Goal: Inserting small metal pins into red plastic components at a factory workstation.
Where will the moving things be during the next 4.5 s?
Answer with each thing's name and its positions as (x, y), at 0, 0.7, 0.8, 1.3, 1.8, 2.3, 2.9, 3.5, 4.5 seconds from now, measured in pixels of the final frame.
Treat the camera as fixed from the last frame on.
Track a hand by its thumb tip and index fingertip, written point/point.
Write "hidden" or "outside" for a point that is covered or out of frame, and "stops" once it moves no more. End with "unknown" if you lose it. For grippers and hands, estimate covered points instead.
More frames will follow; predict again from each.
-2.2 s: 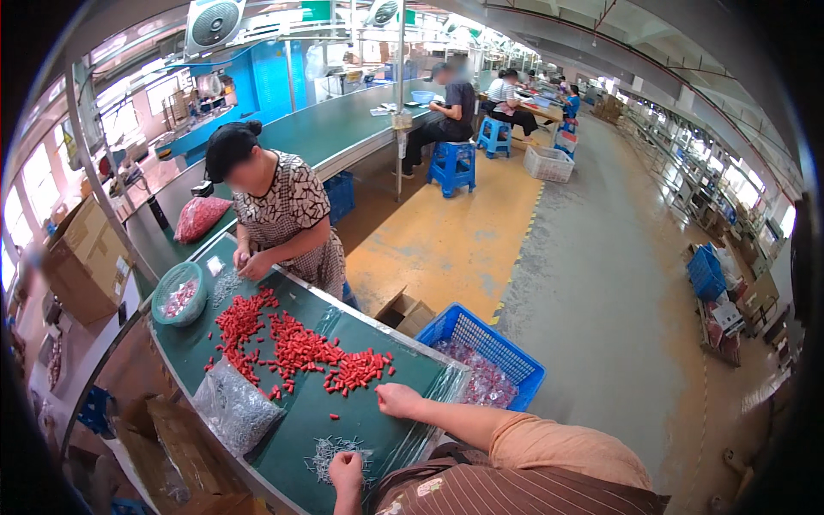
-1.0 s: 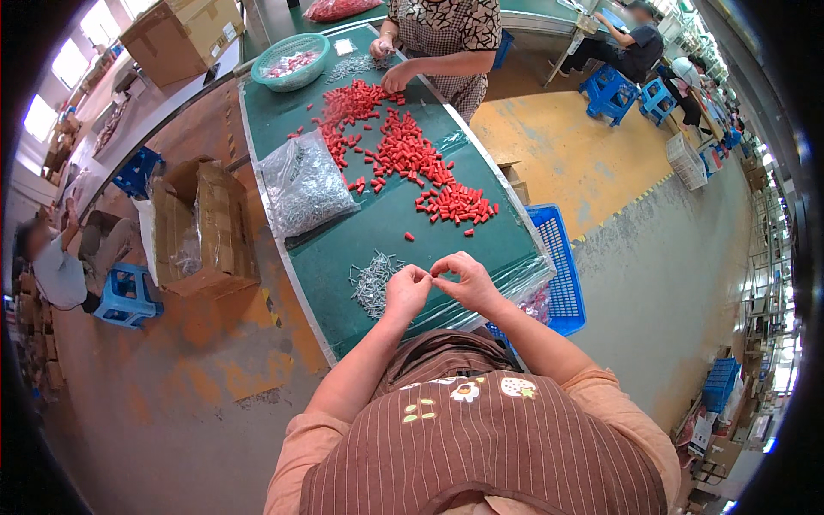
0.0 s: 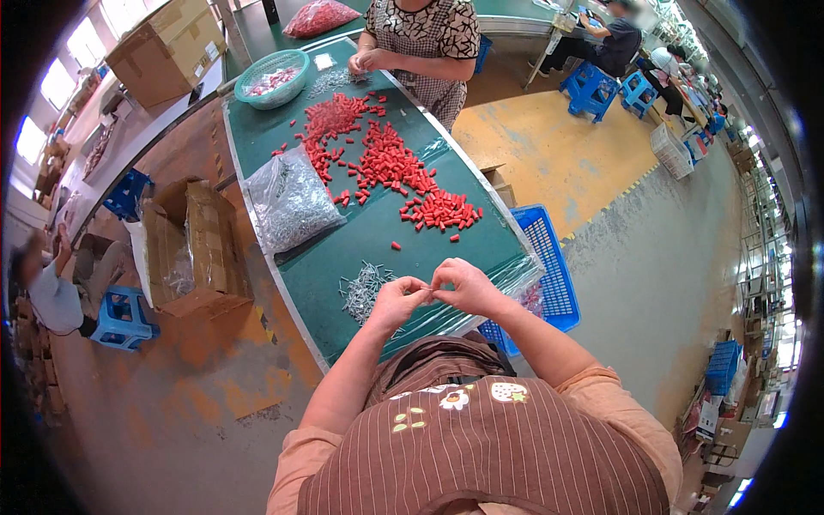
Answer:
small clear zip bag: (429, 295) (421, 284) (423, 283) (422, 281) (420, 282) (419, 288) (536, 261) hidden hidden
left hand: (431, 291)/(430, 291) (415, 285)/(414, 287) (415, 283)/(413, 284) (411, 280)/(411, 280) (411, 281)/(410, 282) (417, 288)/(413, 287) (406, 287)/(408, 286) (433, 290)/(434, 280) (436, 302)/(434, 307)
right hand: (438, 294)/(440, 290) (431, 281)/(429, 270) (432, 281)/(431, 270) (435, 279)/(436, 277) (430, 282)/(431, 280) (426, 288)/(427, 284) (535, 271)/(535, 270) (433, 310)/(429, 299) (444, 298)/(443, 299)

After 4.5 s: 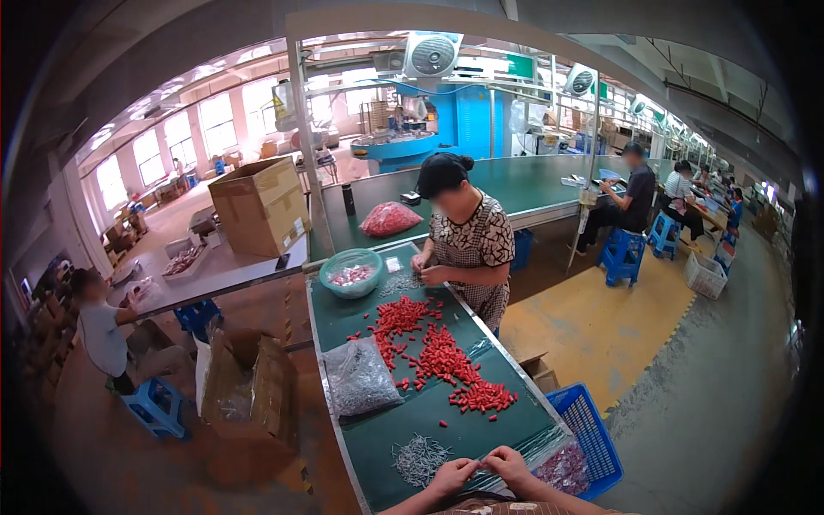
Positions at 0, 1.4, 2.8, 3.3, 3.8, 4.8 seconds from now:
small clear zip bag: (480, 465) (481, 464) (476, 470) (478, 465) (480, 470) (448, 479)
left hand: (478, 464)/(477, 470) (477, 463)/(476, 462) (478, 473)/(473, 473) (476, 469)/(473, 469) (481, 472)/(476, 473) (443, 480)/(443, 482)
right hand: (486, 461)/(485, 463) (485, 459)/(486, 460) (482, 470)/(485, 468) (483, 465)/(484, 464) (484, 470)/(486, 468) (465, 471)/(464, 462)

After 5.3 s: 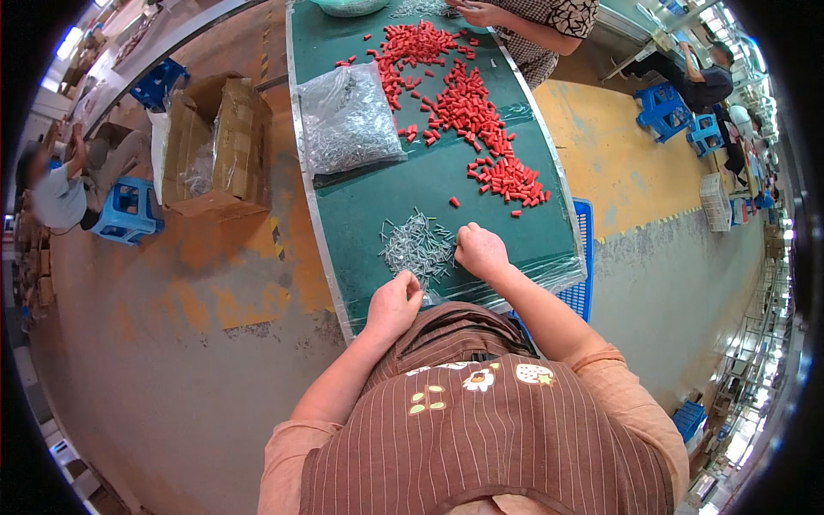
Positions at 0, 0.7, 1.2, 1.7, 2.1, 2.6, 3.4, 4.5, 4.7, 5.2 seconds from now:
small clear zip bag: (426, 295) (420, 288) (434, 262) (438, 258) (421, 256) (409, 248) (395, 262) (438, 262) (439, 269) (455, 264)
red plastic wall plug: (455, 201) (455, 201) (455, 201) (455, 201) (455, 201) (455, 201) hidden (447, 257) hidden hidden
small bunch of metal screws: (456, 245) (452, 236) (437, 255) hidden hidden hidden hidden hidden hidden hidden
left hand: (420, 295)/(419, 291) (412, 287)/(410, 285) (432, 262)/(427, 261) (431, 262)/(428, 259) (415, 251)/(416, 254) (401, 248)/(400, 252) (390, 249)/(384, 250) (434, 257)/(429, 259) (440, 260)/(434, 260) (452, 259)/(451, 260)
right hand: (466, 245)/(467, 244) (461, 239)/(461, 237) (443, 264)/(446, 255) (480, 249)/(479, 238) (513, 213)/(512, 210) (521, 214)/(518, 209) (433, 217)/(433, 212) (454, 269)/(450, 260) (455, 273)/(453, 267) (464, 270)/(468, 263)

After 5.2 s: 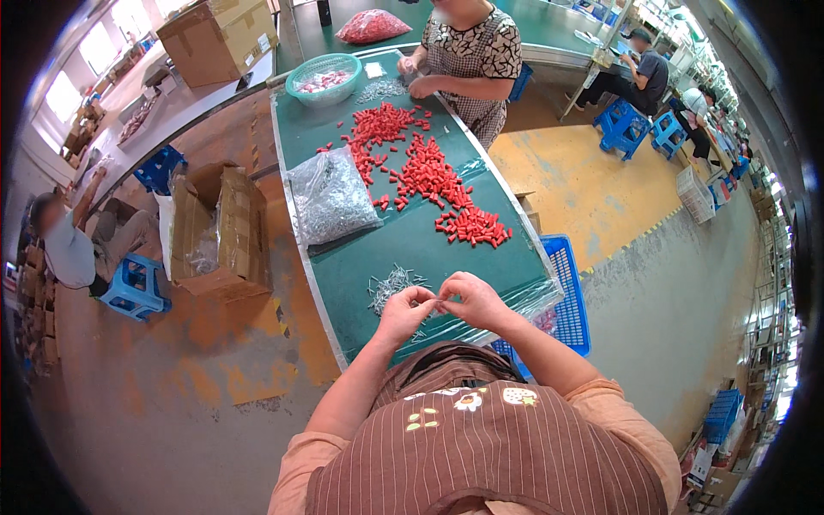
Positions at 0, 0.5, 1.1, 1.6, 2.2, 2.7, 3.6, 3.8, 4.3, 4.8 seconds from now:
small clear zip bag: (436, 305) (448, 300) (455, 302) hidden hidden hidden hidden hidden hidden hidden
small clear zip bag: hidden hidden hidden hidden (438, 314) (444, 308) (453, 298) (453, 291) (444, 311) (438, 294)
left hand: (433, 301)/(433, 303) (442, 304)/(440, 303) (451, 304)/(450, 303) (415, 281)/(431, 283) (429, 283)/(440, 283) (429, 287)/(443, 285) (443, 302)/(443, 301) (441, 300)/(441, 298) (441, 315)/(439, 312) (435, 309)/(429, 309)
right hand: (443, 307)/(447, 301) (460, 296)/(459, 287) (461, 301)/(459, 289) (567, 275)/(567, 269) (444, 325)/(445, 315) (441, 317)/(442, 311) (463, 293)/(458, 293) (457, 298)/(456, 295) (452, 312)/(454, 307) (447, 308)/(452, 302)

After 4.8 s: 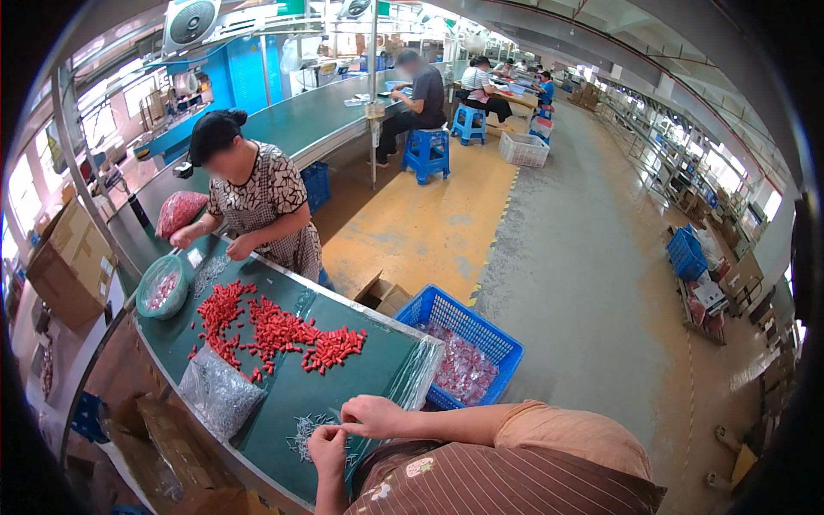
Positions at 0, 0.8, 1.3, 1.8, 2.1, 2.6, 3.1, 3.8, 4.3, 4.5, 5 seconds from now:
small clear zip bag: (339, 418) (349, 431) (354, 437) (340, 452) (335, 454) (331, 449) (335, 431) (341, 425) (340, 429) (336, 432) (326, 434)
small bunch of red plastic wall plugs: hidden hidden hidden hidden hidden hidden hidden (322, 371) (342, 358) (342, 361) (335, 366)
left hand: (347, 430)/(343, 433) (351, 434)/(349, 439) (348, 436)/(346, 436) (330, 453)/(331, 452) (325, 458)/(325, 457) (322, 451)/(324, 453) (332, 433)/(331, 435) (338, 427)/(338, 428) (333, 435)/(335, 436) (328, 436)/(330, 437) (319, 436)/(320, 438)
right hand: (349, 425)/(351, 418) (354, 428)/(358, 425) (360, 437)/(365, 433) (338, 417)/(336, 415) (333, 415)/(331, 414) (337, 412)/(338, 408) (331, 422)/(330, 418) (349, 423)/(345, 420) (352, 367)/(351, 363) (352, 363)/(353, 359) (344, 368)/(344, 361)

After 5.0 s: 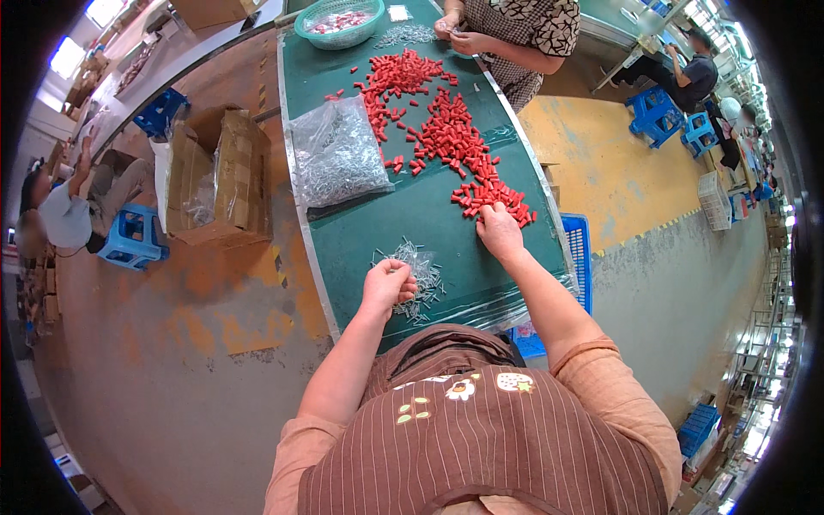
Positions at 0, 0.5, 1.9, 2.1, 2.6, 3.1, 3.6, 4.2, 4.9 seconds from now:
small clear zip bag: (417, 270) (417, 264) (445, 281) (453, 278) (437, 291) (459, 296) (468, 299) (465, 292) (477, 300)
small bunch of red plastic wall plugs: (482, 216) (482, 246) (451, 278) (460, 280) (463, 294) (466, 308) (467, 316) (467, 304) (484, 310)
left hand: (409, 268)/(407, 269) (411, 262)/(410, 264) (444, 282)/(440, 286) (455, 277)/(446, 282) (436, 287)/(429, 295) (453, 294)/(451, 294) (458, 301)/(455, 301) (455, 290)/(455, 288) (473, 297)/(472, 295)
right hand: (483, 223)/(488, 217) (486, 249)/(492, 244) (457, 280)/(459, 273) (466, 283)/(468, 280) (444, 300)/(445, 291) (466, 291)/(462, 284) (485, 294)/(481, 286) (479, 292)/(479, 280) (488, 301)/(487, 291)

